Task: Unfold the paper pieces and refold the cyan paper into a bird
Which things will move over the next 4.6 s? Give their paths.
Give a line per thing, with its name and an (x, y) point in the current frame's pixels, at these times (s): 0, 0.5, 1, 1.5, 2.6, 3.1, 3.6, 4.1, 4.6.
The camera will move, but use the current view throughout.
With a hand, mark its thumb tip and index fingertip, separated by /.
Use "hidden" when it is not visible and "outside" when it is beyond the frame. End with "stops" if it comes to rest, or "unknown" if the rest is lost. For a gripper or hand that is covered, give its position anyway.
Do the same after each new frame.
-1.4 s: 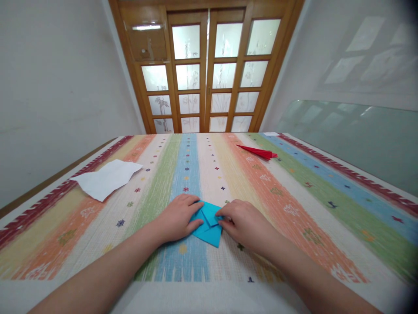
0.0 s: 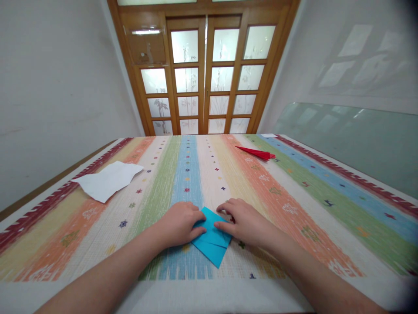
cyan origami paper: (212, 236) (210, 238) (209, 241) (209, 214) (211, 232) (211, 232) (211, 232) (210, 240) (208, 234)
left hand: (205, 231)/(205, 223) (205, 225)/(210, 201) (206, 221)/(207, 221) (201, 200)/(196, 202) (204, 214)/(210, 212) (200, 218)/(206, 221) (208, 219)/(205, 207) (208, 219)/(207, 222) (206, 212)/(196, 218)
right hand: (218, 225)/(217, 214) (220, 235)/(215, 215) (219, 234)/(208, 211) (216, 206)/(215, 194) (210, 214)/(212, 212) (216, 216)/(214, 219) (213, 210)/(213, 216) (208, 219)/(210, 228) (211, 214)/(221, 222)

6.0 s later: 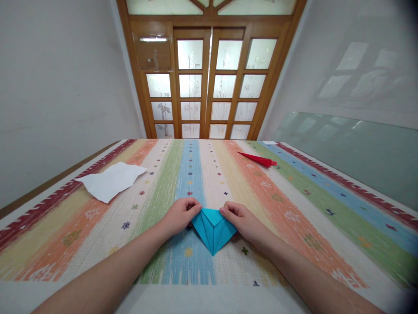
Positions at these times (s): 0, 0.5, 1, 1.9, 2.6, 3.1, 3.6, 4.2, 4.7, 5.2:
cyan origami paper: (214, 229) (211, 225) (214, 217) (209, 216) (208, 215) (208, 217) (207, 216) (212, 225) stops
left hand: (204, 206)/(201, 213) (204, 205)/(198, 210) (202, 206)/(197, 205) (203, 209)/(204, 194) (201, 206)/(206, 195) (204, 210)/(209, 199) (203, 210)/(207, 197) (205, 204)/(200, 208) (210, 218)/(204, 211) (209, 216)/(208, 209)
right hand: (217, 208)/(226, 218) (220, 206)/(224, 217) (224, 201)/(227, 213) (225, 199)/(225, 207) (216, 213)/(214, 209) (216, 213)/(220, 214) (216, 215)/(217, 213) (219, 214)/(215, 209) (220, 211)/(216, 207) (221, 211)/(217, 206)

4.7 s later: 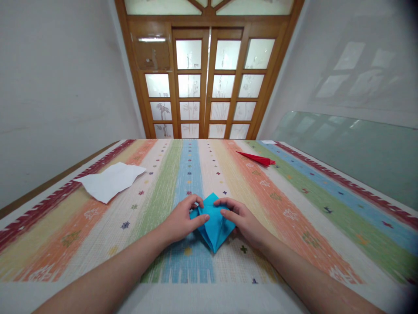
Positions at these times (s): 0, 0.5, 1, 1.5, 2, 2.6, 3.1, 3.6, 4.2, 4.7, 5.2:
cyan origami paper: (213, 223) (214, 222) (213, 220) (214, 218) (213, 215) (213, 214) (213, 214) (213, 214) (211, 217) (214, 216) (214, 219)
left hand: (209, 216)/(204, 210) (208, 214)/(207, 208) (207, 214)/(205, 208) (206, 216)/(208, 203) (198, 217)/(208, 201) (198, 211)/(207, 200) (200, 213)/(208, 201) (201, 214)/(209, 201) (203, 206)/(205, 199) (202, 202)/(207, 197) (207, 211)/(209, 201)
right hand: (219, 210)/(215, 206) (220, 209)/(216, 205) (219, 210)/(215, 205) (222, 206)/(217, 201) (222, 207)/(217, 199) (221, 208)/(216, 199) (221, 207)/(220, 205) (222, 211)/(221, 205) (220, 209)/(221, 204) (223, 200)/(217, 202) (221, 203)/(214, 200)

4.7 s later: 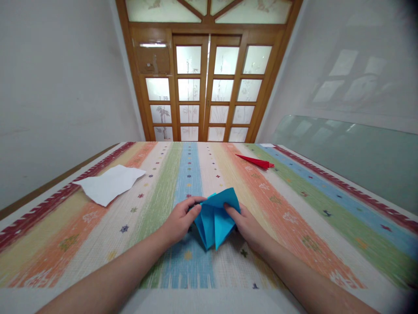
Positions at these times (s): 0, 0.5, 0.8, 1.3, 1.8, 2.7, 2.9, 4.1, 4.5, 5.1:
cyan origami paper: (214, 220) (215, 222) (222, 225) (221, 225) (215, 223) (214, 224) (215, 226) (210, 222) (210, 231) (209, 246)
left hand: (202, 206)/(207, 201) (207, 214)/(209, 204) (211, 218)/(215, 209) (211, 217)/(215, 206) (205, 217)/(210, 204) (196, 202)/(207, 203) (207, 211)/(209, 203) (204, 210)/(195, 213) (205, 211)/(198, 200) (208, 212)/(202, 223)
right hand: (223, 203)/(217, 205) (221, 206)/(214, 204) (218, 212)/(217, 210) (220, 208)/(220, 209) (224, 212)/(222, 211) (226, 205)/(219, 202) (226, 203)/(218, 200) (216, 209)/(214, 201) (213, 217)/(209, 210) (209, 227)/(207, 226)

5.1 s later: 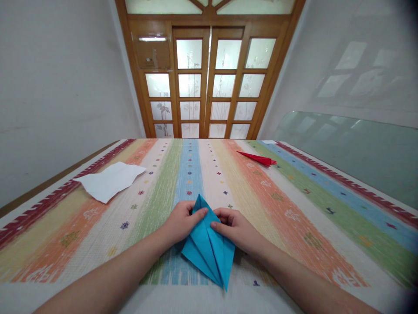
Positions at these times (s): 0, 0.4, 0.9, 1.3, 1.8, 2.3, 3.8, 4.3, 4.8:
cyan origami paper: (209, 243) (205, 237) (211, 224) (218, 206) (207, 211) (205, 217) (214, 236) stops
left hand: (209, 210)/(203, 220) (200, 198)/(201, 208) (186, 185)/(188, 189) (195, 194)/(193, 202) (197, 190)/(212, 205) (206, 214)/(209, 215) (203, 226)/(210, 217) (205, 227)/(213, 217) (205, 228)/(213, 220)
right hand: (209, 225)/(208, 223) (208, 228)/(212, 227) (214, 215)/(218, 215) (224, 203)/(230, 207) (226, 221)/(223, 220) (214, 235)/(210, 217) (220, 226)/(214, 224) (219, 230)/(214, 232) (236, 238)/(238, 249)

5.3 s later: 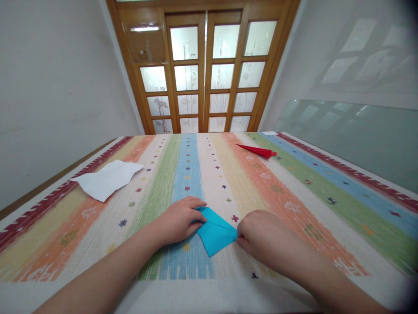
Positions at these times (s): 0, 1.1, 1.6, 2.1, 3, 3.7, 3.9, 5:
cyan origami paper: (215, 230) (214, 231) (213, 226) (211, 226) (212, 225) (209, 221) stops
left hand: (203, 225)/(207, 225) (203, 226)/(208, 227) (205, 230)/(211, 228) (204, 236)/(210, 227) (208, 244)/(210, 232) (199, 220)/(207, 218) (204, 225)/(207, 220) (205, 217)/(205, 196)
right hand: (245, 233)/(246, 243) (228, 248)/(215, 242) (224, 244)/(213, 240) (218, 231)/(219, 234) (224, 223)/(221, 226) (219, 237)/(218, 243) (218, 235)/(218, 244) (223, 238)/(219, 244)

